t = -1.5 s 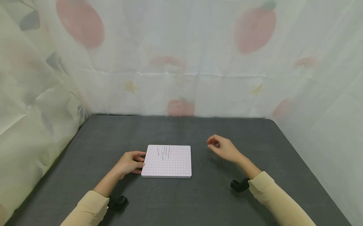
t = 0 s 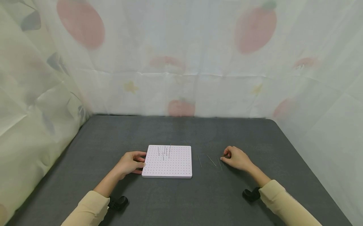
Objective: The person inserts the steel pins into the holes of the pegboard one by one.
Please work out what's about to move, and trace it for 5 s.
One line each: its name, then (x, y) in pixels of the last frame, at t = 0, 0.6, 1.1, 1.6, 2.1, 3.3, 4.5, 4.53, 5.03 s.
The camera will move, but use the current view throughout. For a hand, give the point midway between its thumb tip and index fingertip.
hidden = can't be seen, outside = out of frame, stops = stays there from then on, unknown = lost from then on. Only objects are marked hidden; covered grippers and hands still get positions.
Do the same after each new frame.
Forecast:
steel pin: (223, 162) (223, 156) (223, 156) (222, 156) (222, 156) (221, 154) (202, 147) (201, 147) (191, 146)
right hand: (220, 158) (221, 158) (220, 158) (221, 158) (221, 157) (220, 155) (200, 148) (199, 148) (189, 147)

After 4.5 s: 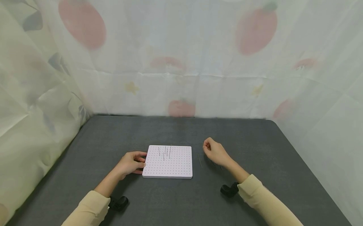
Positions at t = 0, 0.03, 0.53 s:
steel pin: (202, 148) (201, 148) (192, 147)
right hand: (201, 148) (200, 148) (190, 148)

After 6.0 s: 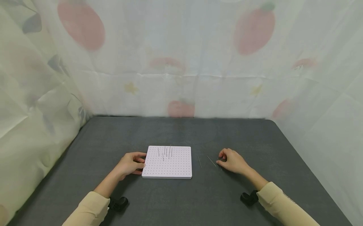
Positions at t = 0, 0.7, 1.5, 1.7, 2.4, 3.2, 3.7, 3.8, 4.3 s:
steel pin: (220, 165) (219, 160) (219, 159) (219, 159) (219, 160) (216, 156) (207, 152) (206, 151) hidden
right hand: (215, 161) (216, 161) (218, 161) (218, 162) (218, 162) (214, 157) (205, 153) (203, 152) unknown

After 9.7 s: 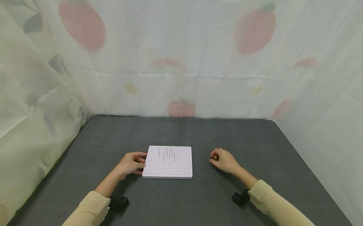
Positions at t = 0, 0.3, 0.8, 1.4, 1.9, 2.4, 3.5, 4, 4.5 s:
steel pin: (211, 159) (211, 160) (209, 158) (207, 159) (207, 159) (208, 158) (195, 149) (191, 148) hidden
right hand: (207, 161) (207, 161) (207, 161) (208, 161) (208, 160) (207, 158) (194, 151) (188, 150) unknown

